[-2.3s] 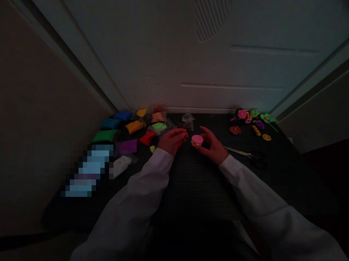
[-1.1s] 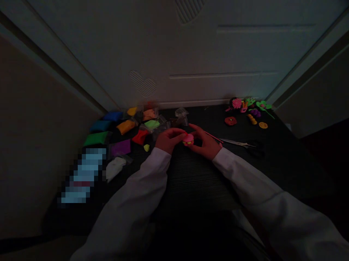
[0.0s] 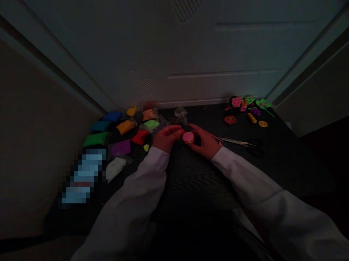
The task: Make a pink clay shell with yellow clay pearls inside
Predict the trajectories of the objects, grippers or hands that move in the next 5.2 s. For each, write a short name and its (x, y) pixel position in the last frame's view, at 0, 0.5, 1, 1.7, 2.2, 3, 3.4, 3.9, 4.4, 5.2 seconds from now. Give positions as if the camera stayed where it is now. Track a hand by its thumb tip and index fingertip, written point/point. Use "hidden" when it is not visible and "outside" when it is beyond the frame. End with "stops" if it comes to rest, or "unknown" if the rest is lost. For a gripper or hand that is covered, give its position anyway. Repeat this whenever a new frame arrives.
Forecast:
small red clay piece: (182, 132) (181, 131) (192, 136) (192, 135) (191, 136) (195, 134) (199, 127) (187, 83) (178, 77) (193, 82)
left hand: (177, 127)/(180, 126) (178, 128)/(179, 126) (190, 136)/(189, 130) (191, 136)/(188, 131) (191, 137)/(189, 131) (181, 132)/(181, 127) (179, 127)/(179, 124) (183, 74)/(181, 59) (181, 82)/(177, 55) (198, 83)/(191, 55)
right hand: (188, 145)/(188, 125) (191, 143)/(190, 128) (194, 139)/(191, 134) (194, 139)/(191, 135) (193, 140)/(191, 136) (196, 136)/(194, 132) (198, 130)/(198, 126) (189, 91)/(179, 78) (182, 90)/(171, 73) (204, 100)/(188, 79)

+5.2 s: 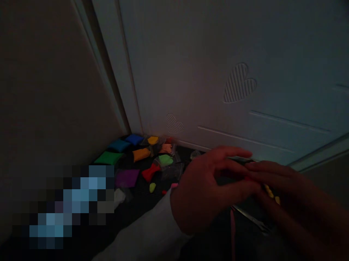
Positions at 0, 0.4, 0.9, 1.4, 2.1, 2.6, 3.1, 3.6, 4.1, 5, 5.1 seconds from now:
small red clay piece: (251, 180) (257, 188) (254, 188) (250, 188) (247, 185) (250, 187) (251, 187) (252, 187) (252, 191) stops
left hand: (263, 192)/(256, 159) (264, 198)/(262, 161) (263, 196)/(255, 159) (263, 198)/(251, 158) (262, 195)/(249, 158) (256, 193)/(251, 155) (263, 197)/(256, 153) (263, 198)/(258, 153) (260, 198)/(257, 154) (263, 203)/(252, 156) (263, 203)/(251, 156)
right hand: (256, 196)/(248, 176) (259, 197)/(255, 180) (253, 194)/(248, 184) (251, 196)/(245, 185) (255, 196)/(253, 190) (257, 194)/(257, 184) (259, 197)/(259, 190) (256, 199)/(257, 185) (251, 198)/(246, 187) (250, 199)/(247, 190) (251, 199)/(247, 191)

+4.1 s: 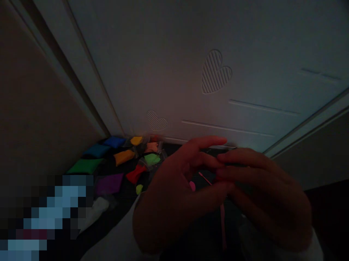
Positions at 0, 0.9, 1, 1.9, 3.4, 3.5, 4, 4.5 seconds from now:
small red clay piece: (224, 181) (225, 181) (225, 181) (225, 160) (184, 140) (165, 129) (118, 119) (159, 126)
left hand: (232, 186)/(227, 143) (234, 190)/(224, 145) (234, 190)/(223, 146) (219, 162)/(214, 141) (183, 141)/(183, 134) (166, 131)/(167, 125) (124, 119)/(122, 114) (157, 126)/(157, 124)
right hand: (226, 187)/(218, 177) (225, 188)/(219, 180) (225, 188)/(219, 181) (228, 169)/(227, 158) unknown

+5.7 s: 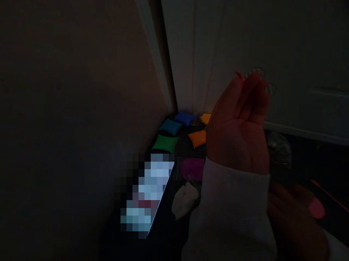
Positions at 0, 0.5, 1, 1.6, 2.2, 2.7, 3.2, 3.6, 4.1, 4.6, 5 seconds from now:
small red clay piece: (240, 78) (328, 61) hidden hidden hidden hidden hidden hidden hidden hidden hidden
left hand: (222, 94)/(237, 68) (308, 66)/(344, 51) unknown
right hand: (256, 203)/(241, 193) (281, 202)/(272, 196) unknown

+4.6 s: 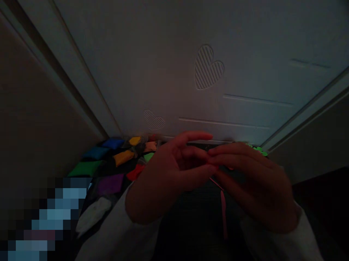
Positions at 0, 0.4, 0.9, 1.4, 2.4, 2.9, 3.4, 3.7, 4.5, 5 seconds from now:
small red clay piece: (214, 165) (215, 162) (215, 160) (215, 162) (216, 165) (216, 161) (216, 161) (216, 164) (215, 166) (208, 159)
left hand: (221, 170)/(213, 139) (220, 168)/(212, 137) (216, 163)/(210, 138) (218, 165)/(211, 138) (218, 168)/(212, 135) (219, 166)/(212, 133) (221, 168)/(210, 130) (221, 169)/(212, 133) (218, 170)/(211, 134) (209, 158)/(207, 137)
right hand: (213, 173)/(208, 162) (219, 170)/(216, 160) (222, 170)/(219, 160) (219, 171)/(215, 159) (216, 173)/(211, 163) (219, 177)/(219, 154) (221, 172)/(218, 161) (219, 175)/(217, 161) (215, 174)/(210, 164) (209, 167)/(207, 156)

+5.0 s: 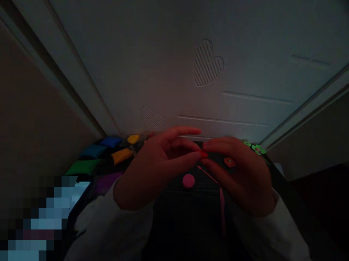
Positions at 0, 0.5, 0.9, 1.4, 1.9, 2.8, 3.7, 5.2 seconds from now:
small red clay piece: (203, 154) (193, 151) (193, 151) (202, 155) (206, 153) (205, 157) (206, 161) (203, 153)
left hand: (203, 153)/(202, 133) (198, 150)/(196, 133) (196, 150)/(195, 131) (203, 156)/(205, 135) (204, 160)/(205, 133) (205, 159)/(205, 135) (205, 162)/(205, 136) (204, 155)/(203, 133)
right hand: (204, 163)/(202, 152) (195, 158)/(191, 149) (194, 158)/(191, 150) (203, 165)/(200, 154) (209, 164)/(205, 153) (206, 167)/(202, 155) (208, 170)/(203, 160) (206, 163)/(201, 151)

